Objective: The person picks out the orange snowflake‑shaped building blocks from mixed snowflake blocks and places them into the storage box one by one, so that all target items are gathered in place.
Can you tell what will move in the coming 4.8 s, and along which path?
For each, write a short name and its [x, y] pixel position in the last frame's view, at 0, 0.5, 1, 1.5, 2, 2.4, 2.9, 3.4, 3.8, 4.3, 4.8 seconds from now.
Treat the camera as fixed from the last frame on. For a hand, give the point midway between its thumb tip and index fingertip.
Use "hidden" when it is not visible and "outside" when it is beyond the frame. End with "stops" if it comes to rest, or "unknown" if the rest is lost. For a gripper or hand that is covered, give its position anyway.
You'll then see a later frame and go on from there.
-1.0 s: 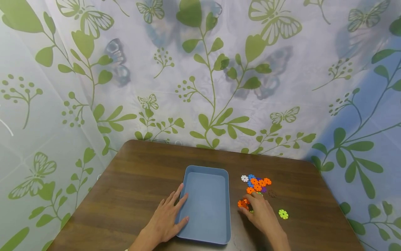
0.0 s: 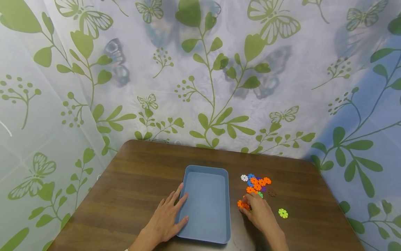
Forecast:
orange snowflake block: [241, 204] [240, 204] [239, 205] [221, 199] [201, 199] [194, 204] [193, 211] [193, 215] stops
right hand: [245, 209] [246, 209] [239, 203] [222, 198] [203, 198] [196, 203] [195, 210] [194, 213] stops

